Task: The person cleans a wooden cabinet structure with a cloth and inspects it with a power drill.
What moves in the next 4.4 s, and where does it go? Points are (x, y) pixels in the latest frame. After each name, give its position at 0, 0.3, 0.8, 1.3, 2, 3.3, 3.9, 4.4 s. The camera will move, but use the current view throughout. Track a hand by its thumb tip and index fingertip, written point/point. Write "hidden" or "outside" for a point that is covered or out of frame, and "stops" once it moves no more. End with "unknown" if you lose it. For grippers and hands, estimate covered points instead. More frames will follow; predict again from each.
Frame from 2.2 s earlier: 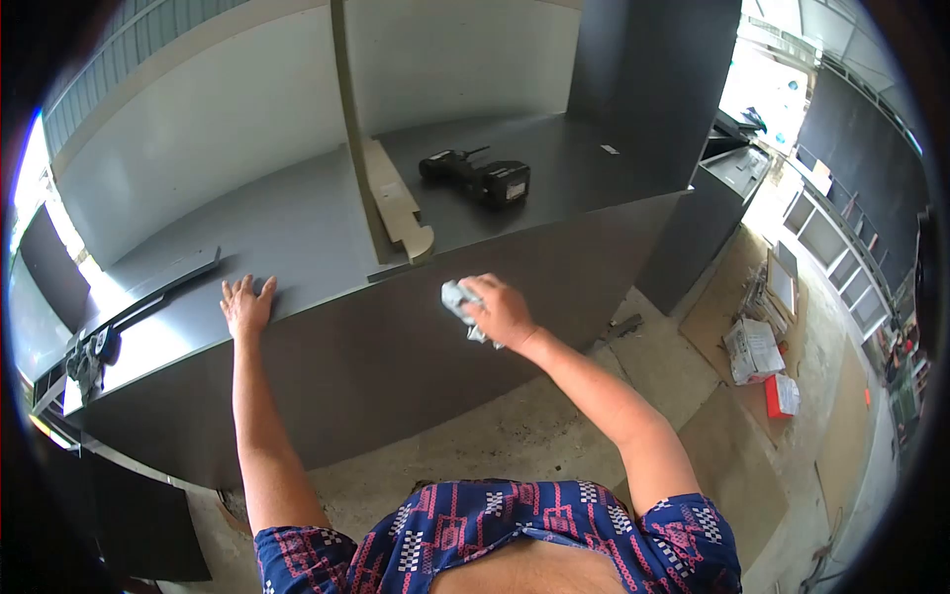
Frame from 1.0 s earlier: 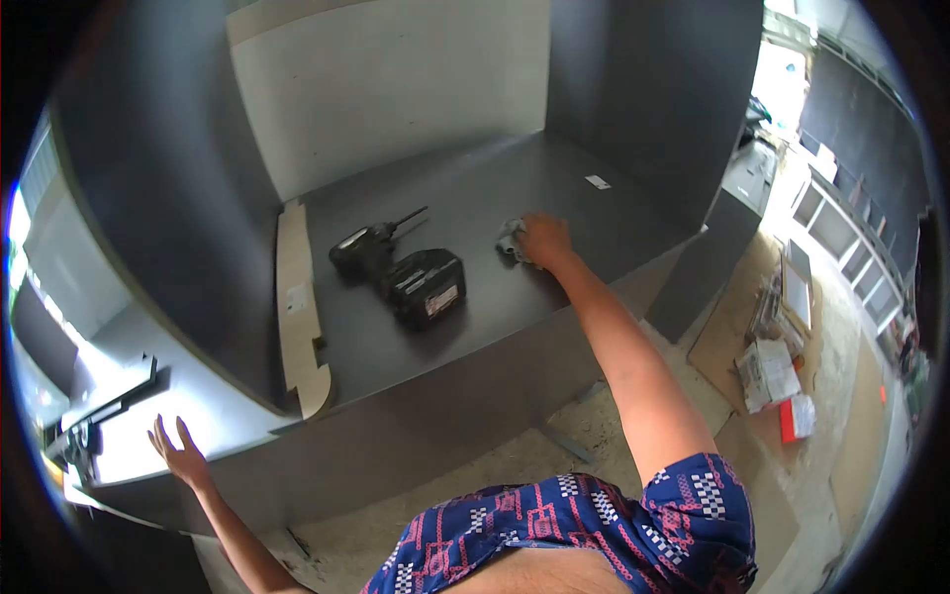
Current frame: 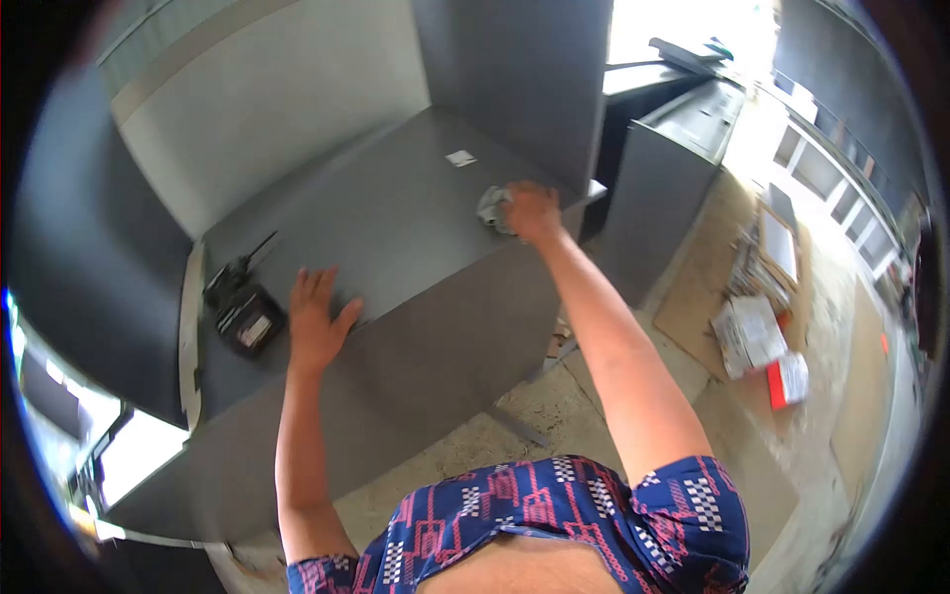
light gray cloth: (494, 209) (495, 208) (493, 213) (514, 198) (332, 215) (445, 120) (508, 158) (570, 184)
left hand: (352, 303)/(328, 273) (348, 288)/(318, 272) (351, 290)/(319, 279) (375, 273)/(341, 263) (372, 273)/(329, 258) (377, 282)/(334, 266) (378, 293)/(341, 272) (377, 295)/(341, 273)
right hand: (501, 205)/(509, 188) (501, 202)/(510, 185) (496, 213)/(500, 191) (513, 206)/(519, 181) (332, 219)/(324, 202) (448, 120)/(455, 116) (514, 164)/(522, 157) (560, 179)/(569, 168)

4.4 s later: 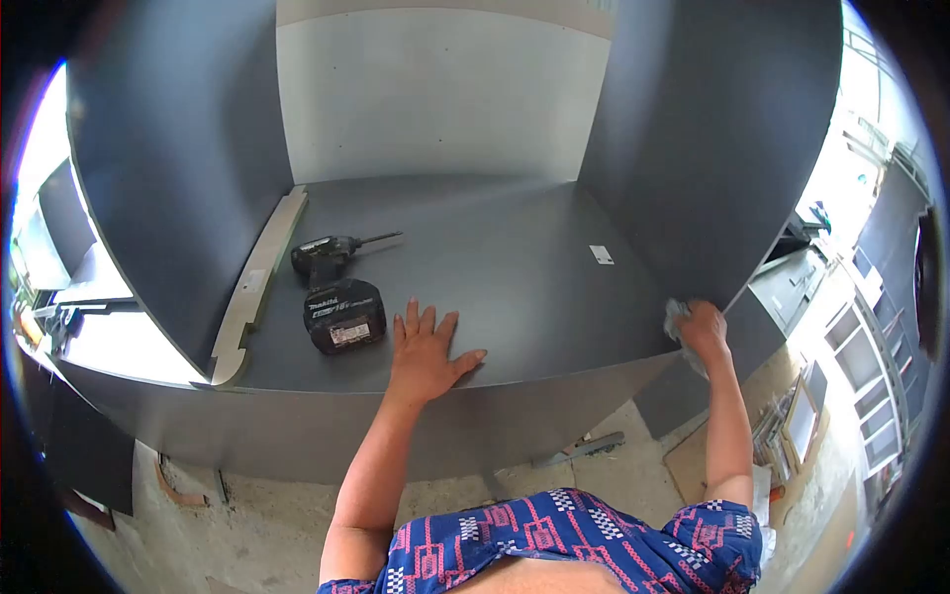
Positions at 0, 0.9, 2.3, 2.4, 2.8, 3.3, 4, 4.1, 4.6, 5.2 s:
light gray cloth: (678, 324) (578, 226) (468, 277) (467, 268) (581, 261) (666, 356) (506, 282) (454, 304) (552, 347) (585, 466)
left hand: (480, 355)/(450, 314) (479, 354)/(451, 310) (476, 340)/(433, 292) (477, 340)/(434, 293) (476, 340)/(437, 295) (474, 340)/(435, 296) (467, 339)/(426, 294) (466, 339)/(424, 294) (474, 344)/(439, 299) (480, 345)/(450, 310)
right hand: (674, 317)/(683, 308) (547, 224)/(559, 212) (438, 320)/(432, 290) (455, 290)/(455, 264) (567, 267)/(575, 255) (673, 364)/(680, 359) (519, 298)/(534, 278) (468, 322)/(476, 298) (584, 361)/(589, 342) (627, 574)/(632, 575)

